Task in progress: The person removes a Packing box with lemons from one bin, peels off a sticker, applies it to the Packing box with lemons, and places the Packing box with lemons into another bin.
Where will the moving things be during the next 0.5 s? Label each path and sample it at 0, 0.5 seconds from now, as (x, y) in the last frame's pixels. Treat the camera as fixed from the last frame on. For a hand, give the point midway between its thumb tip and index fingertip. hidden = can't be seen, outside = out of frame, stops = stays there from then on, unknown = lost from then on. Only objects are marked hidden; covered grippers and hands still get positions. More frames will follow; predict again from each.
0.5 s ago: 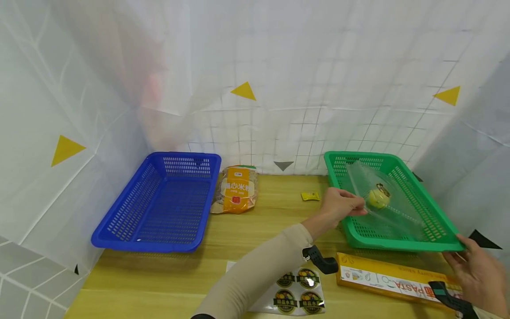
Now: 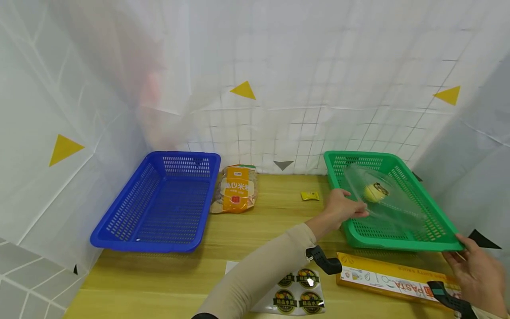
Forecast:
left hand: (366, 199) (376, 206)

